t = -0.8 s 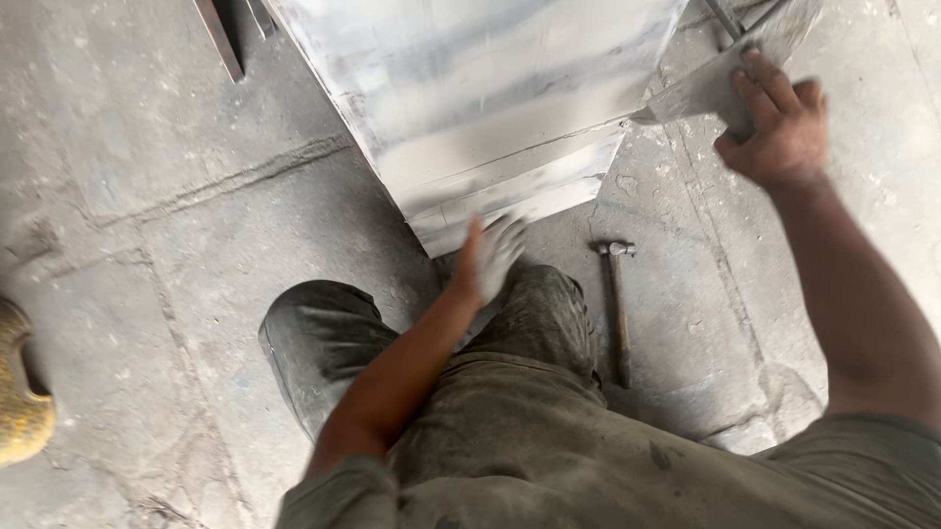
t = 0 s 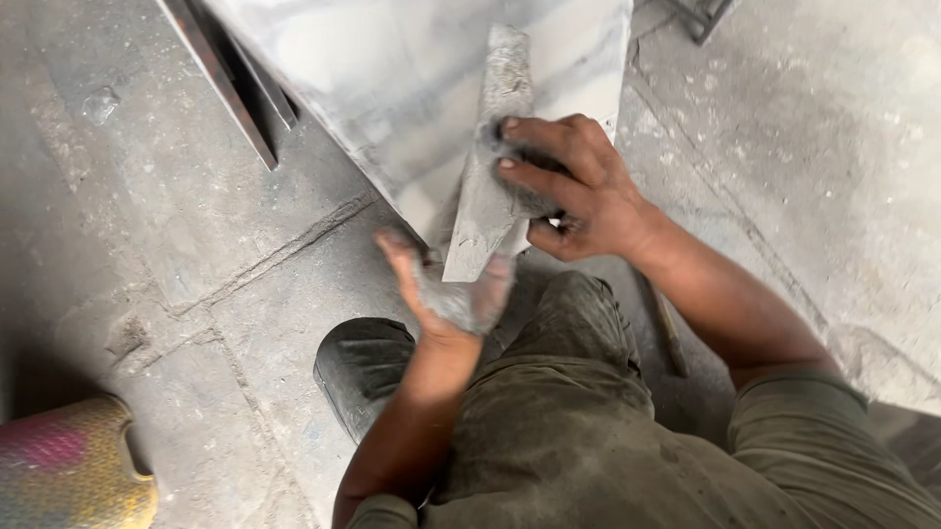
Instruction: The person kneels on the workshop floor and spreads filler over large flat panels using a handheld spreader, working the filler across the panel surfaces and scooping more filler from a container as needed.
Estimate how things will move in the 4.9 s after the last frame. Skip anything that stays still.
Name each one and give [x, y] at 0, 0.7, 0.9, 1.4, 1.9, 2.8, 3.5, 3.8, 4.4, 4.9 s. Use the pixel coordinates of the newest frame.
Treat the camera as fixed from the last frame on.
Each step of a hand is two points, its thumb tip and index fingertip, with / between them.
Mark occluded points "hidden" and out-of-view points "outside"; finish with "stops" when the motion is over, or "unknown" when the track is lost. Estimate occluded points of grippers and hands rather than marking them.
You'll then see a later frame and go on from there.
wide metal filler spreader: [493, 165] [640, 176] [659, 62] outside [164, 36] [404, 33] outside outside [374, 77] outside
left hand: [364, 239]/[450, 184] [453, 184]/[510, 153] [415, 254]/[465, 229] [367, 271]/[426, 241] [288, 328]/[340, 275] [416, 248]/[454, 242] [431, 262]/[484, 264] [439, 227]/[464, 205] [319, 239]/[300, 222] [441, 286]/[441, 269]
right hand: [533, 226]/[515, 174] [659, 185]/[641, 152] [678, 82]/[655, 32] outside [222, 118]/[213, 52] [485, 105]/[418, 87] outside outside [461, 117]/[392, 117] outside

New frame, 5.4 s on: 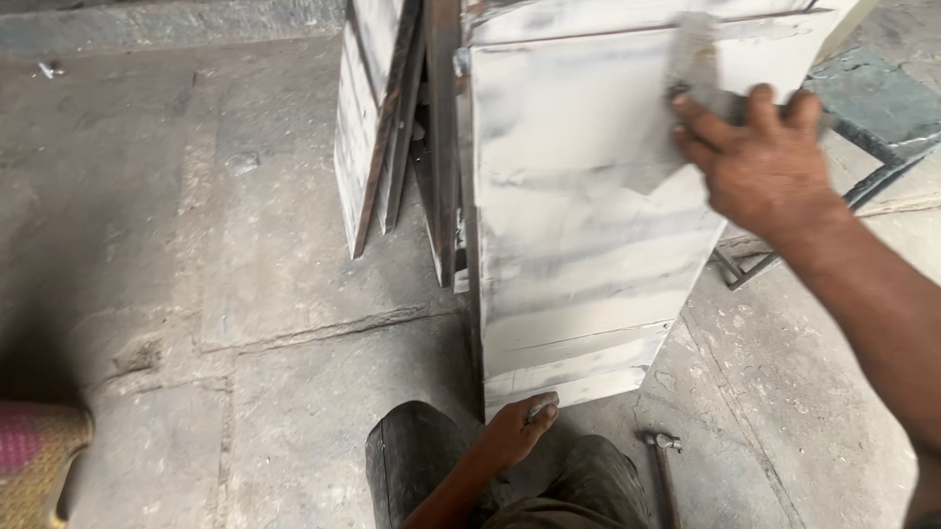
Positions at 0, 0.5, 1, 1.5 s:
wide metal filler spreader: [681, 106] [853, 109] [540, 354] [513, 114]
left hand: [553, 408]/[552, 398] [577, 387]/[579, 365] [478, 321]/[543, 304] [332, 398]/[389, 348]
right hand: [723, 169]/[678, 137] [843, 178]/[832, 133] [585, 400]/[552, 358] [568, 177]/[526, 148]

